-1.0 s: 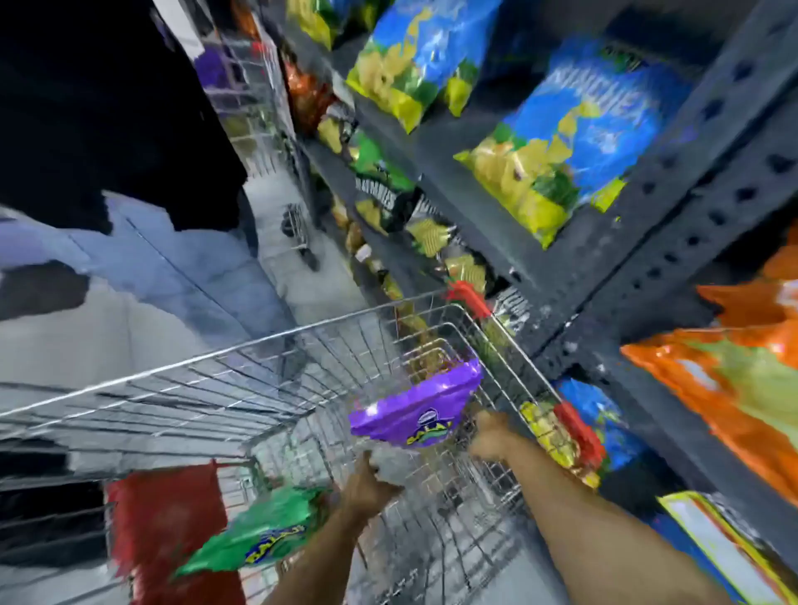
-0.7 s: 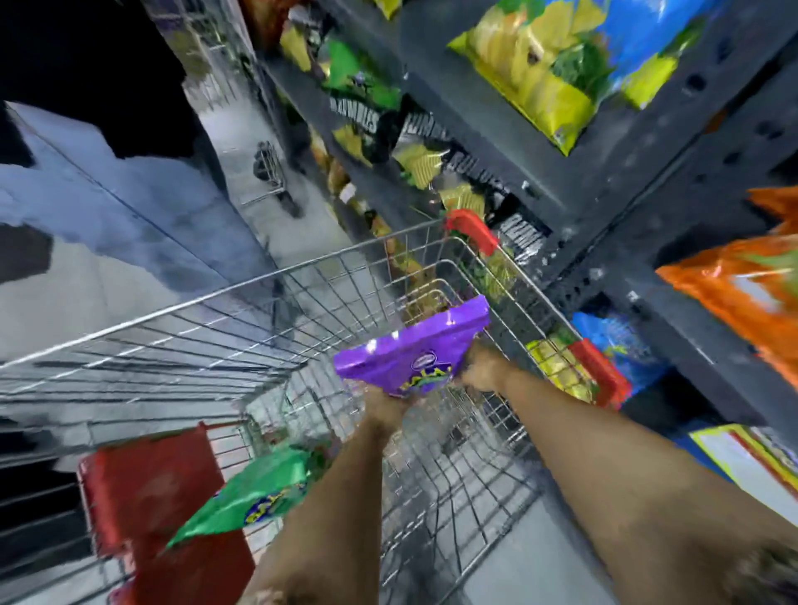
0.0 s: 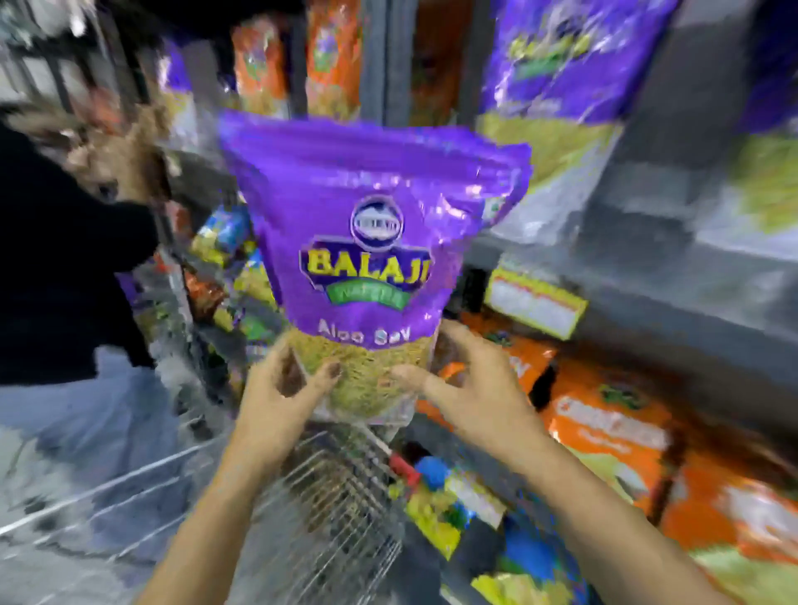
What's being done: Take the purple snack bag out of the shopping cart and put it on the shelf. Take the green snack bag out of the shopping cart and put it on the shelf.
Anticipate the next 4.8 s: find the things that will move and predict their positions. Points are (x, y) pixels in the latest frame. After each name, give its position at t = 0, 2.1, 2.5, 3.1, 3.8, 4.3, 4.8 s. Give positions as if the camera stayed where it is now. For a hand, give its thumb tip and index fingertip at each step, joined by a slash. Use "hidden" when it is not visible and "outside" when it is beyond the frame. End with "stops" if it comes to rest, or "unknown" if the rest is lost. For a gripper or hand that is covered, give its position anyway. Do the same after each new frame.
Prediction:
purple Balaji Aloo Sev snack bag: (368, 274) hidden hidden hidden hidden (757, 120) (757, 120)
left hand: (340, 365)/(336, 338) outside unknown
right hand: (394, 370)/(408, 348) (227, 434)/(226, 439) unknown

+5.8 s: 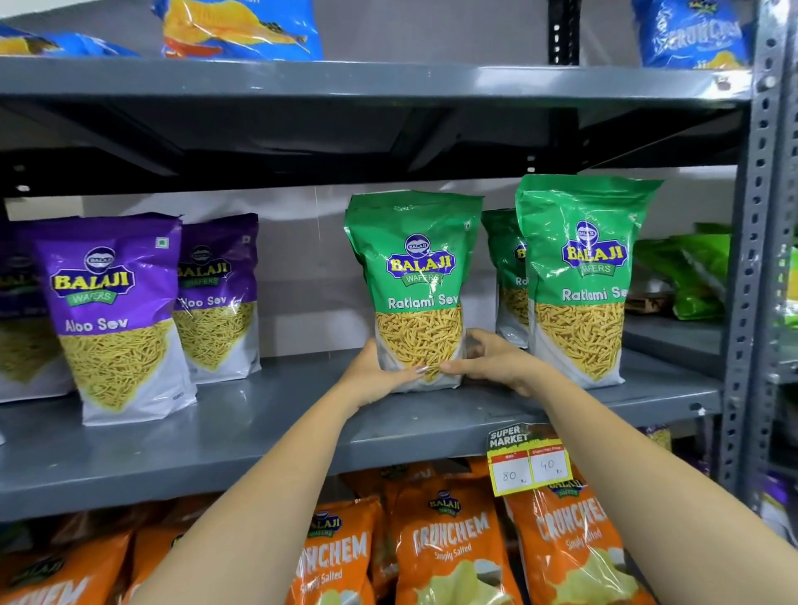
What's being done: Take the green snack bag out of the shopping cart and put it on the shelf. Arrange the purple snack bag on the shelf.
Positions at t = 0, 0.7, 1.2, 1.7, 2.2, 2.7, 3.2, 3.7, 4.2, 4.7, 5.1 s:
purple Balaji Aloo Sev snack bag: (115, 319) (115, 319) (115, 319) (113, 319) (164, 318) (161, 319) (148, 325) (145, 326) (140, 326) (131, 325) (131, 325)
green Balaji Ratlami Sev snack bag: (416, 292) (433, 295) (397, 298) stops
left hand: (429, 368)/(392, 342) (450, 390)/(408, 357) (135, 350)/(139, 326) (96, 361)/(99, 343) (126, 371)/(123, 354) (104, 364)/(118, 381) (92, 367)/(102, 404) (89, 369)/(95, 391) (103, 358)/(113, 348) outside outside
right hand: (437, 369)/(448, 343) (462, 390)/(458, 360) (405, 364)/(450, 293) (109, 375)/(163, 340) (185, 370)/(220, 343) (167, 387)/(209, 361) (136, 408)/(197, 373) (135, 411)/(199, 372) (132, 366)/(173, 337) (134, 334)/(152, 299) outside

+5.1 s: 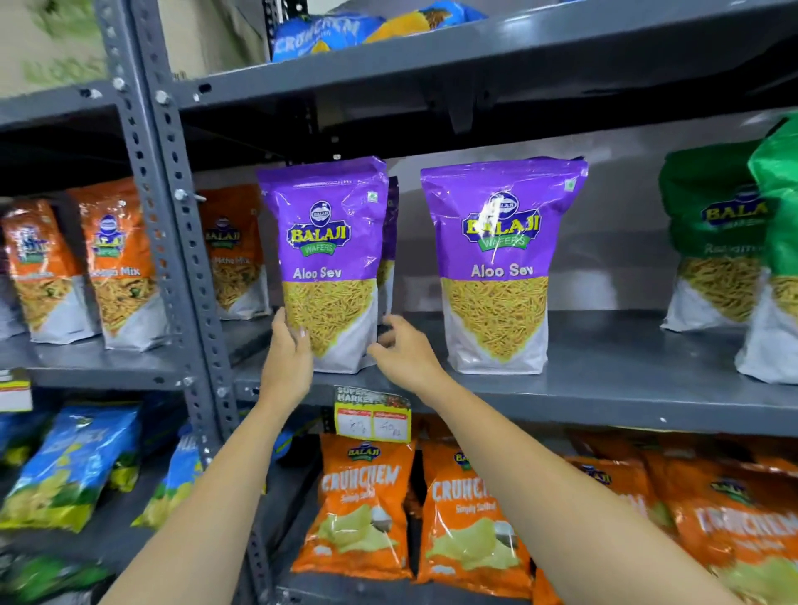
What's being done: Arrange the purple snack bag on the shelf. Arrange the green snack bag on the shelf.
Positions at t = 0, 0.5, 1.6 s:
green Balaji Ratlami Sev snack bag: (778, 256) (778, 256) outside
left hand: (302, 326)/(286, 304) (309, 322)/(283, 305) outside/(794, 310)
right hand: (371, 346)/(379, 320) (374, 349)/(370, 331) outside

